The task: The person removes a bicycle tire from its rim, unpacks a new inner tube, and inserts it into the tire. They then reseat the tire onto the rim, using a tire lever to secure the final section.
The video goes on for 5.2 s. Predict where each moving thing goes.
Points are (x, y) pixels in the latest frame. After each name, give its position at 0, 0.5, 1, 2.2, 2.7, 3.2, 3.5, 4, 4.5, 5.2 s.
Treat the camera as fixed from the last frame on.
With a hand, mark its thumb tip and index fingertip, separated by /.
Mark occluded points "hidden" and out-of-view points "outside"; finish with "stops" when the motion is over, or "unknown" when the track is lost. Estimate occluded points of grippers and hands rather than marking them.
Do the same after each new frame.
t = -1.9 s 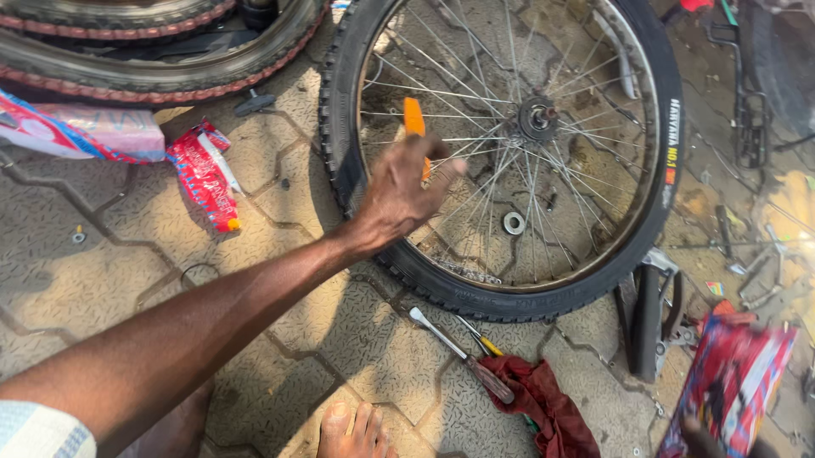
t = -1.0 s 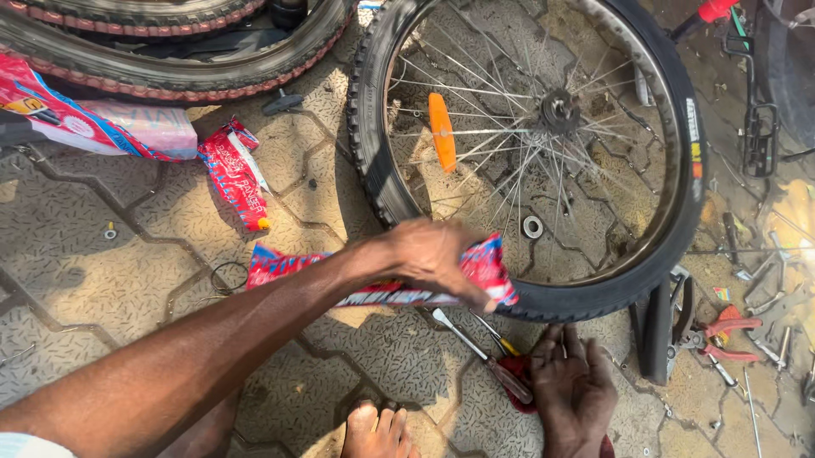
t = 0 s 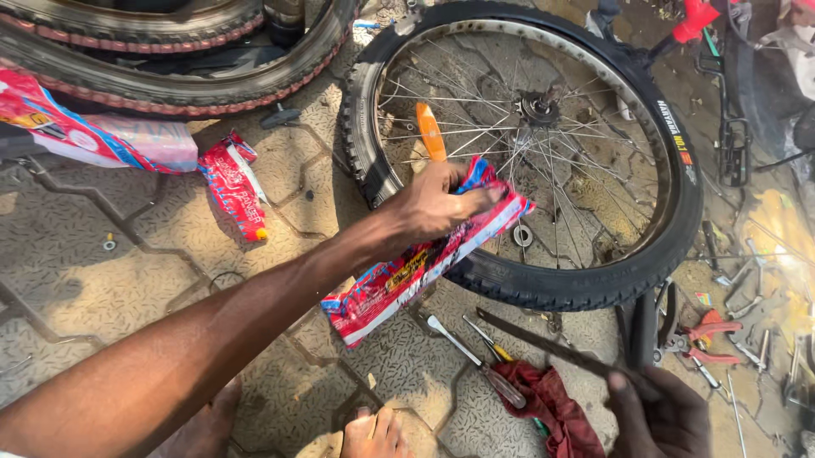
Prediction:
red plastic inner tube packet: (427, 254) (432, 266) (440, 277) (453, 257) (410, 274) (423, 259) (428, 264) (432, 266) (498, 226) (412, 253)
flat metal blade: (560, 352) (521, 264) (549, 295) (586, 269) (564, 336) (558, 324) (548, 285) (538, 268) (536, 265) (494, 352)
left hand: (498, 198)/(470, 210) (502, 200)/(481, 224) (512, 207)/(506, 217) (497, 198)/(506, 210) (461, 211)/(499, 206) (466, 198)/(504, 182) (473, 201)/(509, 190) (477, 208)/(504, 188) (497, 217)/(497, 190) (460, 189)/(494, 166)
right hand: (612, 376)/(638, 372) (538, 285)/(547, 256) (542, 264)/(545, 232) (582, 292)/(599, 263) (605, 314)/(587, 294) (561, 315)/(564, 285) (566, 297)/(566, 270) (563, 296)/(565, 271) (552, 283)/(552, 262) (594, 378)/(600, 356)

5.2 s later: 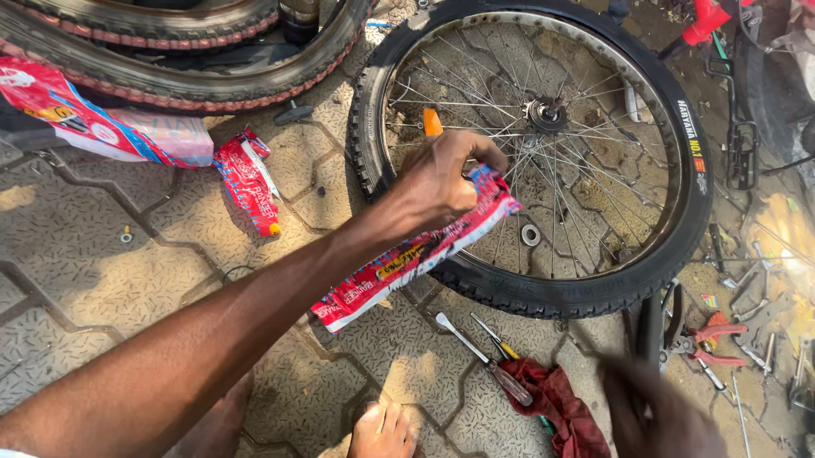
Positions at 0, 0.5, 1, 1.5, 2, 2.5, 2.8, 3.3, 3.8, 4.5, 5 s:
bicycle wheel with black tire: (531, 153) (541, 154) (534, 154) (527, 147) (531, 130) (523, 140) (529, 152) stops
red plastic inner tube packet: (418, 252) (428, 281) (535, 290) (478, 304) (457, 360) (443, 322) (461, 281) (456, 295) (445, 308) (431, 290) (535, 231)
flat metal blade: (516, 337) (483, 396) stops
small torn red wrapper strip: hidden hidden hidden (602, 279) (650, 277) (466, 332) (383, 357) (327, 287) stops
left hand: (466, 189)/(500, 166) (512, 251)/(523, 210) (554, 246)/(549, 252) (528, 196)/(503, 221) (553, 231)/(536, 253) (507, 217)/(493, 228) (527, 192)/(508, 230) (535, 216)/(521, 244) (528, 212)/(515, 230) (523, 196)/(509, 224) (572, 214)/(539, 221)
right hand: (595, 376)/(601, 355) (525, 246)/(520, 236) (632, 219)/(621, 213) (605, 270)/(593, 277) (627, 276)/(631, 293) (528, 327)/(522, 320) (481, 336)/(491, 313) (505, 277)/(545, 245) (505, 268)/(510, 264) (485, 274)/(499, 264) (591, 238)/(616, 232)

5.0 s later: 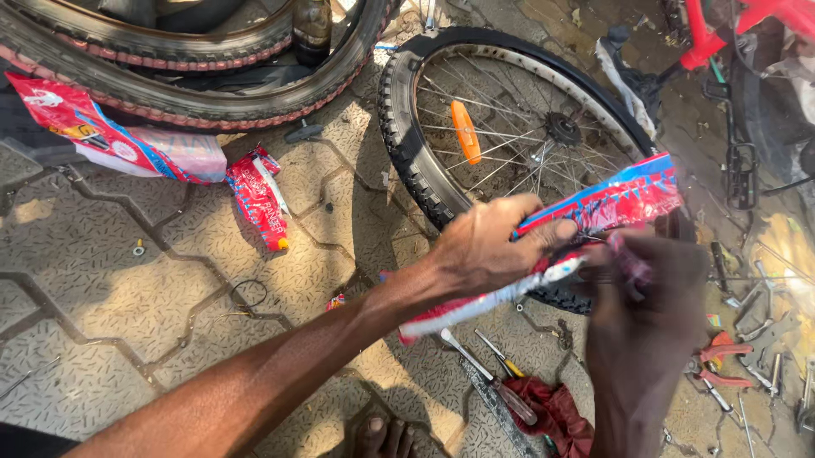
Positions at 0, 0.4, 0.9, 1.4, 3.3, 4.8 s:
red plastic inner tube packet: (541, 248) (512, 255) (513, 264) (555, 245) (290, 218) (63, 273)
black inner tube: hidden hidden hidden hidden (764, 343) (505, 246)
left hand: (578, 232)/(545, 238) (553, 216)/(523, 236) (558, 250)/(520, 237) (537, 240)/(514, 237) (345, 69)/(354, 68) (498, 226)/(473, 249)
right hand: (596, 256)/(621, 251) (558, 281)/(571, 276) (548, 273)/(562, 262) (540, 276)/(558, 268) (602, 304)/(666, 266) (525, 246)/(578, 222)

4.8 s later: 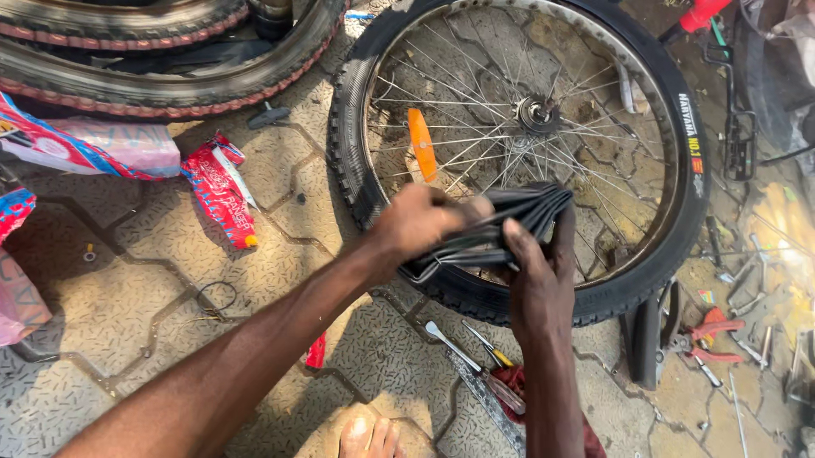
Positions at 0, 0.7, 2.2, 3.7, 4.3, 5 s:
black inner tube: (490, 232) (469, 250) (476, 233) (477, 227) stops
left hand: (482, 211)/(457, 234) (386, 122)/(381, 119) (361, 126)/(355, 107) (339, 138)/(339, 100) (346, 132)/(340, 105) (362, 87)/(346, 92)
right hand: (510, 232)/(568, 202) (527, 304)/(599, 292) (584, 255)/(610, 263) (626, 272)/(618, 274) (616, 264)/(602, 268) (621, 262)/(603, 268)

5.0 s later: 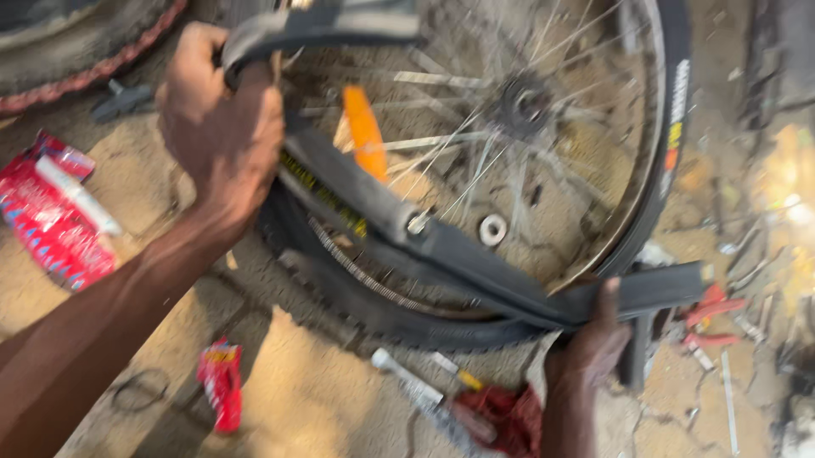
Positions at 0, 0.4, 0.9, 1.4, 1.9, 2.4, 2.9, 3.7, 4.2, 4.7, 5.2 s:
bicycle wheel with black tire: (471, 127) (471, 127) (471, 127) (471, 127) (514, 165) (487, 153) stops
black inner tube: (439, 254) (427, 242) (434, 264) (443, 272) (586, 432) (393, 292) (408, 331) (564, 324) (627, 289) (633, 293) (638, 283)
left hand: (257, 61)/(238, 68) (256, 56)/(219, 28) (290, 108)/(270, 78) (263, 157)/(257, 86) (426, 330)/(404, 288) outside (330, 16)/(245, 58) (301, 279)/(336, 218) (331, 222)/(326, 198) (375, 288)/(381, 226) (365, 288)/(346, 265)
right hand: (614, 288)/(591, 286) (577, 272)/(571, 300) (575, 291)/(559, 303) (603, 302)/(573, 320) outside/(812, 422) (601, 349)/(583, 355) (635, 364)/(629, 355) (453, 320)/(480, 272) (447, 312)/(449, 301) (393, 257)/(411, 267) (397, 272)/(405, 257)

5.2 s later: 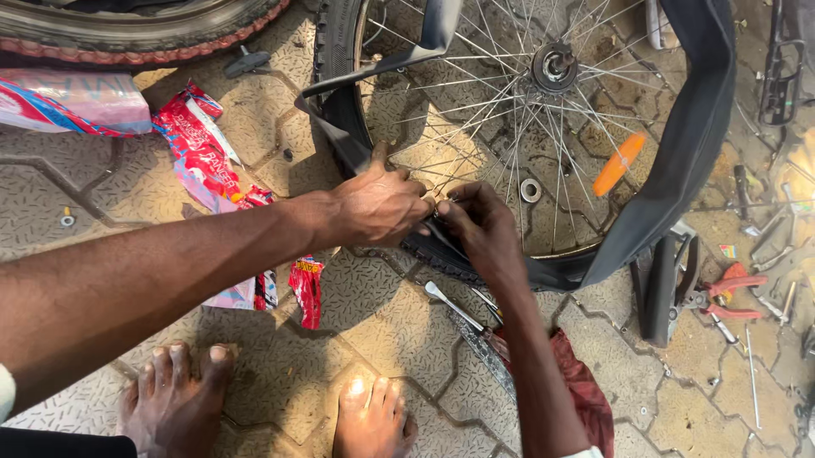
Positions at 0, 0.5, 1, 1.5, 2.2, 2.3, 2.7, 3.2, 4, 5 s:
bicycle wheel with black tire: (520, 95) (520, 95) (520, 95) (520, 95) (520, 95) (520, 95) (520, 95) (520, 95) (515, 83) (517, 76)
black inner tube: (649, 210) (657, 213) (653, 214) (650, 213) (651, 218) (658, 217) (650, 213) (657, 214) (634, 198) (642, 192)
left hand: (417, 227)/(400, 210) (412, 218)/(432, 203) (409, 221)/(429, 206) (405, 217)/(431, 204) (404, 223)/(422, 211) (407, 223)/(428, 209) (410, 217)/(429, 209) (413, 218)/(429, 206) (410, 195)/(430, 190) (415, 225)/(430, 207)
right hand: (446, 209)/(451, 199) (446, 213)/(443, 196) (450, 205)/(456, 215) (451, 207)/(444, 190) (450, 204)/(444, 195) (444, 210)/(437, 193) (456, 209)/(443, 193) (516, 189)/(514, 191) (480, 239)/(462, 223) (439, 266)/(461, 238)

